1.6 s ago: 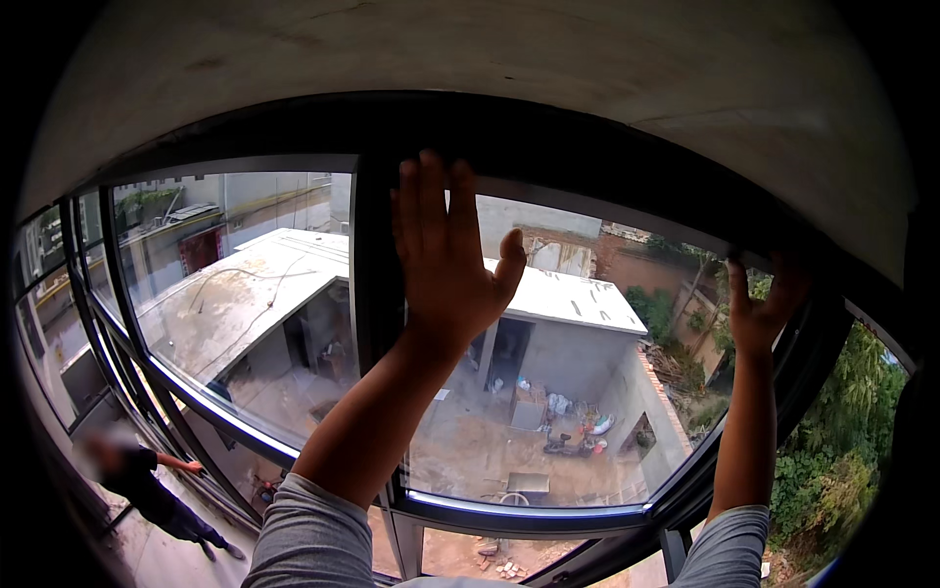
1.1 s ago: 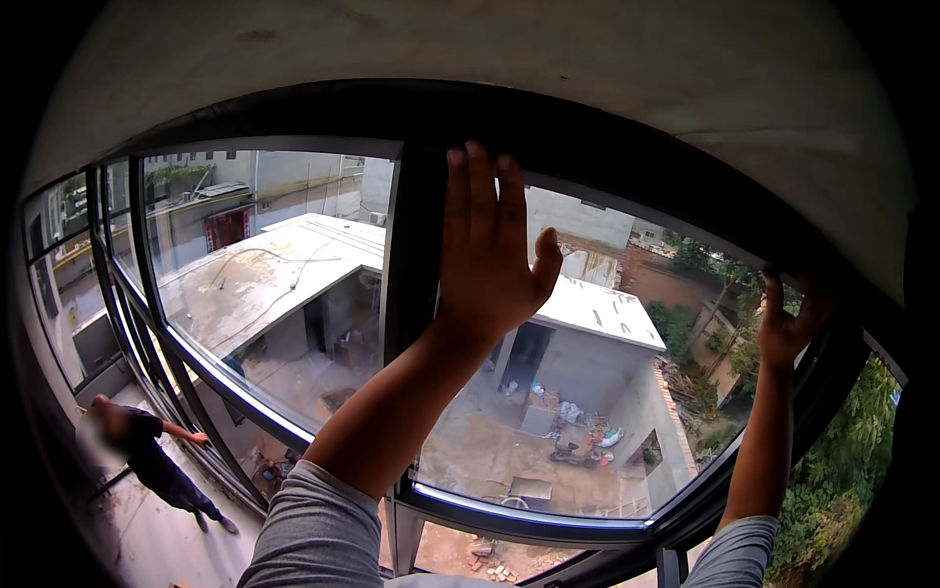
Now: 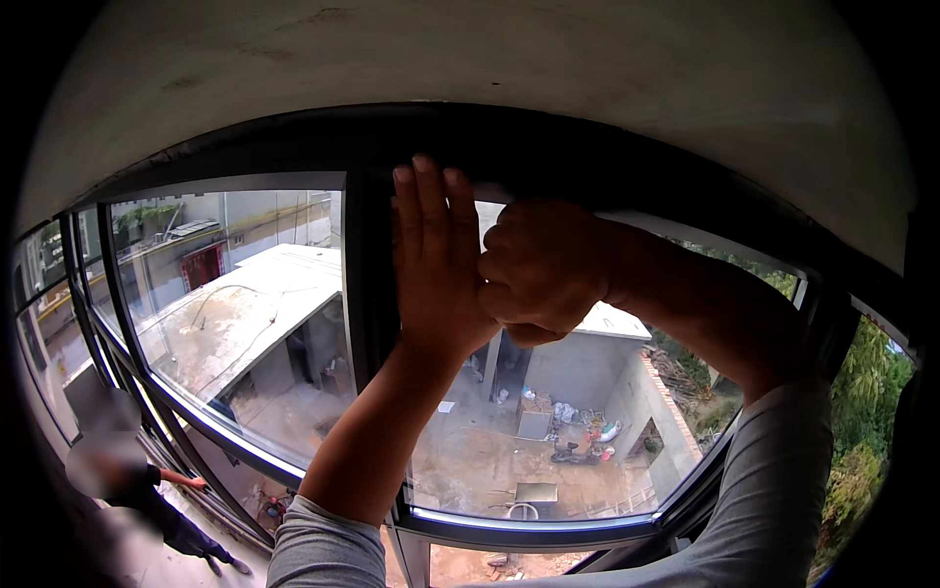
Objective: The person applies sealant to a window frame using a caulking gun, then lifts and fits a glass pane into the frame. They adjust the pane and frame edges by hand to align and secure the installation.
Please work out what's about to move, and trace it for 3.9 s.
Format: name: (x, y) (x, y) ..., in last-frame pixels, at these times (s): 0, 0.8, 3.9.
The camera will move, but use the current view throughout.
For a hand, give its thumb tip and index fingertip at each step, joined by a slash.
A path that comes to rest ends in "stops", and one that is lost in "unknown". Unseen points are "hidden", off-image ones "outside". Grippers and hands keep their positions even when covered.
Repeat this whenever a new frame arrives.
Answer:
left hand: (514, 244)/(450, 172) (494, 235)/(434, 163) (148, 533)/(103, 507)
right hand: (510, 311)/(517, 298) (676, 337)/(709, 344) unknown

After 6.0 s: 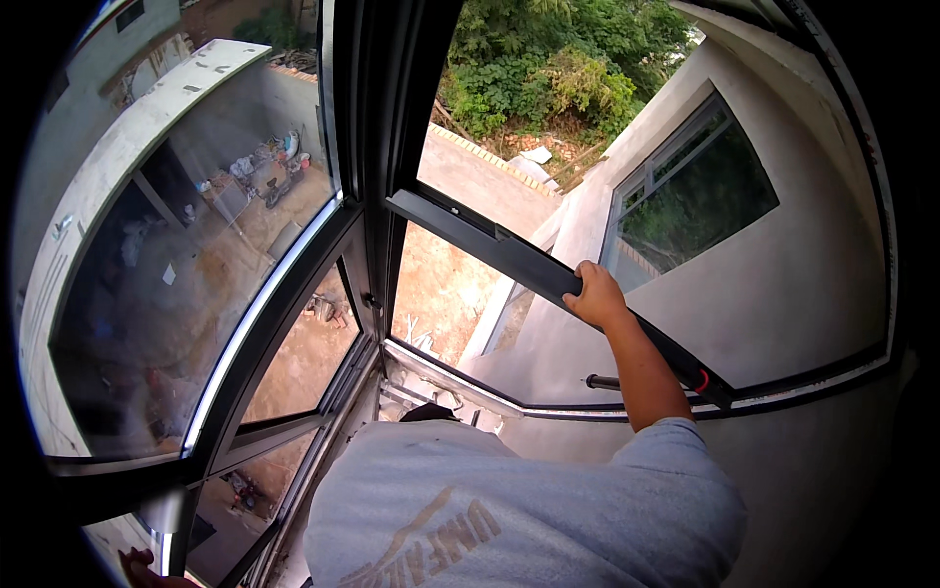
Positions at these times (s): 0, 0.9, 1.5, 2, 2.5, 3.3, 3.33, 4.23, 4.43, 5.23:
long dark grey glazing bead strip: (555, 279) (462, 326) (266, 427) (271, 474) (280, 442) (278, 456) (274, 450) (258, 517) (256, 541) (261, 490)
left hand: (136, 572)/(130, 555) (205, 547)/(183, 541) unknown
right hand: (568, 295)/(581, 274) (455, 344)/(437, 318) (281, 440)/(257, 433) (299, 482)/(277, 482) (309, 457)/(287, 451) (297, 475)/(269, 464) (295, 473)/(266, 461) (328, 360)/(289, 366) (336, 365)/(289, 366) (287, 405)/(266, 414)

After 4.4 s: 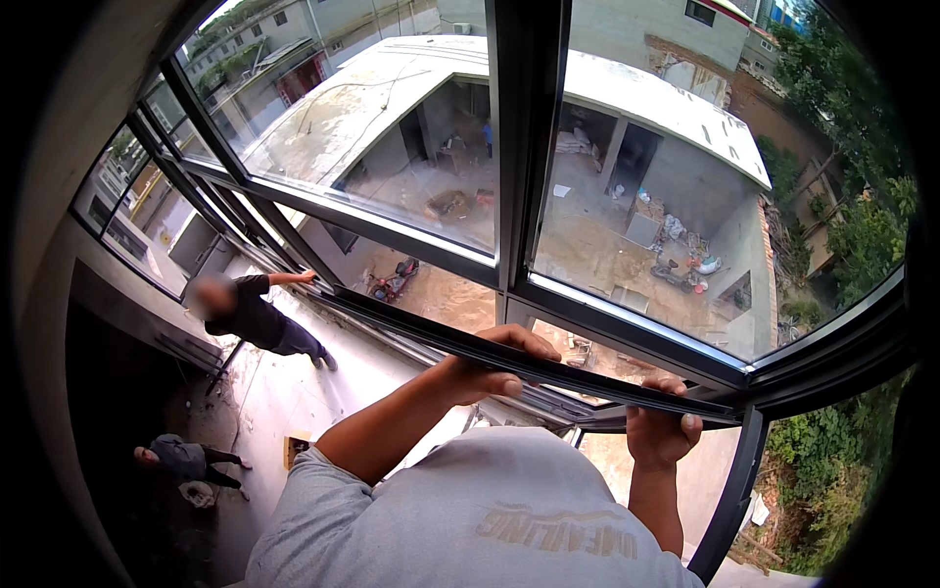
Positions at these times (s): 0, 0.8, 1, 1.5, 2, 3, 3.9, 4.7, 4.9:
long dark grey glazing bead strip: (507, 360) (552, 365) (503, 351) (484, 265) (527, 135) (471, 263) (589, 113) (561, 90) (560, 79)
left hand: (514, 389)/(538, 352) (411, 339)/(437, 316) (409, 333)/(431, 307) (502, 233)/(475, 226) (574, 92)/(516, 59) (373, 183)/(384, 178) (519, 271)/(487, 233) (532, 217)/(503, 192) (543, 186)/(497, 135)
right hand: (684, 422)/(680, 387) (631, 385)/(612, 364) (609, 381)/(584, 382) (561, 383)/(557, 386) (548, 389)/(546, 391) (533, 393)/(527, 352) (560, 141)/(585, 153) (521, 102)/(572, 128) (523, 102)/(575, 127)

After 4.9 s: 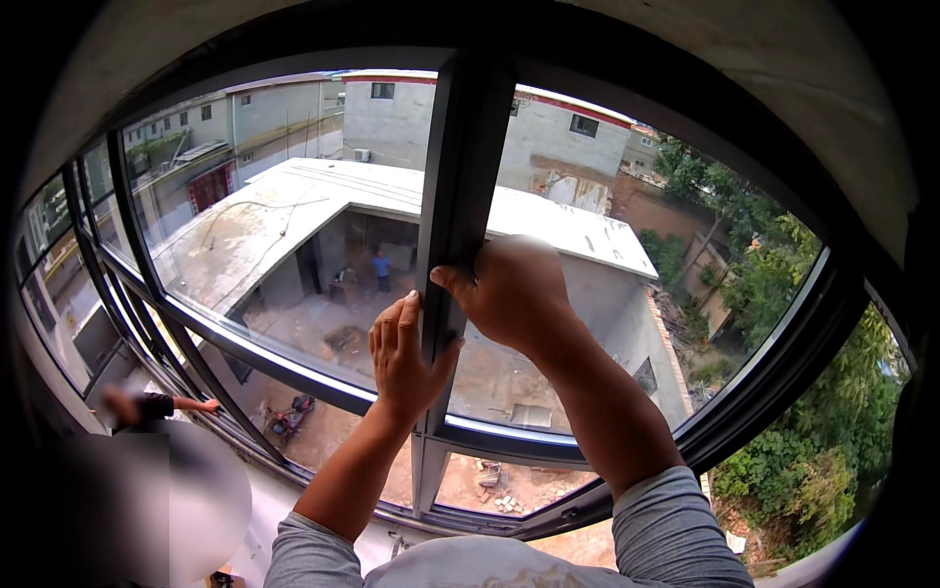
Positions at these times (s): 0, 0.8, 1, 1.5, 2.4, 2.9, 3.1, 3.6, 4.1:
long dark grey glazing bead strip: (470, 247) (467, 247) (458, 250) (459, 249) (456, 260) (452, 251) (453, 251) (457, 247) (455, 239)
left hand: (454, 340)/(415, 298) (469, 312)/(411, 276) (473, 312)/(413, 274) (472, 316)/(413, 278) (468, 303)/(436, 308) (462, 297)/(427, 296) (460, 295)/(412, 269) (473, 293)/(417, 268) (466, 294)/(417, 268)
right hand: (442, 274)/(483, 290) (449, 273)/(482, 278) (420, 242)/(443, 220) (423, 212)/(443, 181) (420, 191)/(438, 170) (409, 201)/(434, 172) (409, 202)/(434, 171) (423, 190)/(439, 163) (421, 181)/(438, 150)

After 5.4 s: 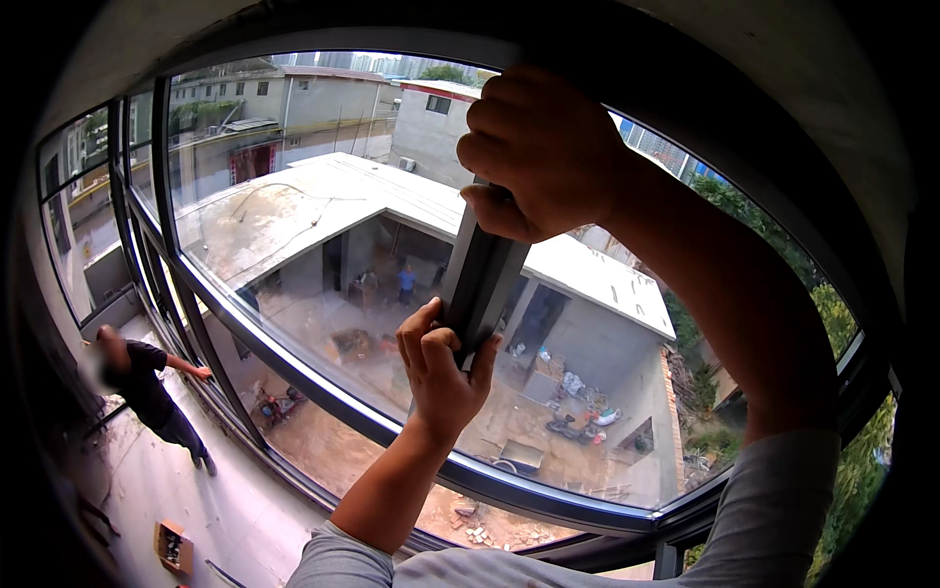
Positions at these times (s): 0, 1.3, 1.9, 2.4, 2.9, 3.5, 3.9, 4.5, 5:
long dark grey glazing bead strip: (491, 279) (477, 300) (477, 308) (476, 293) (477, 354) (444, 273) (417, 273) (402, 287) (407, 307)
left hand: (495, 336)/(454, 338) (429, 459)/(410, 435) (428, 460)/(407, 440) (420, 450)/(399, 423) (472, 361)/(445, 316) (463, 362)/(426, 316) (458, 360)/(423, 319) (432, 330)/(397, 330) (431, 350)/(400, 338)
right hand: (472, 194)/(495, 167) (482, 219)/(500, 201) (481, 211)/(504, 196) (468, 212)/(489, 197) (478, 259)/(480, 229) (482, 520)/(481, 522) (423, 477)/(435, 442) (398, 450)/(422, 415) (398, 457)/(422, 420)

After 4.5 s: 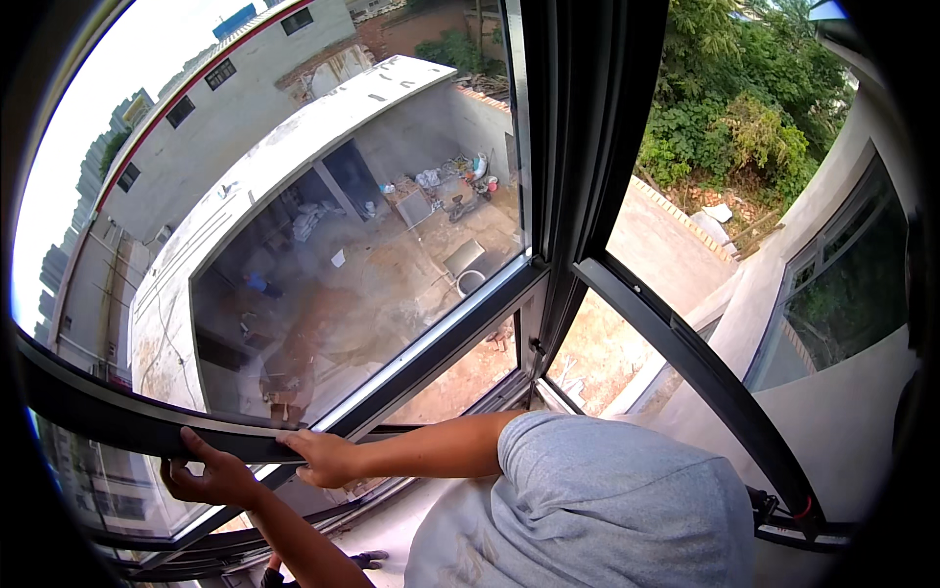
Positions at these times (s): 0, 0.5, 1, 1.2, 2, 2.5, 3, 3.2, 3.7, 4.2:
long dark grey glazing bead strip: (154, 429) (167, 434) (380, 409) (346, 468) (550, 116) (572, 118) (547, 138) (542, 138) (525, 138) (493, 123)
left hand: (181, 428)/(181, 452) (194, 439)/(189, 450) (355, 468)/(349, 454) (373, 479)/(376, 464) (638, 18)/(557, 44) outside/(587, 7) (614, 56)/(550, 71) (588, 50)/(536, 85) (538, 56)/(487, 98) (476, 60)/(441, 95)
right hand: (302, 471)/(280, 434) (302, 480)/(280, 440) (419, 537)/(413, 523) (425, 497)/(405, 466) (548, 277)/(562, 266) (547, 264)/(554, 255) (534, 262)/(540, 252) stops

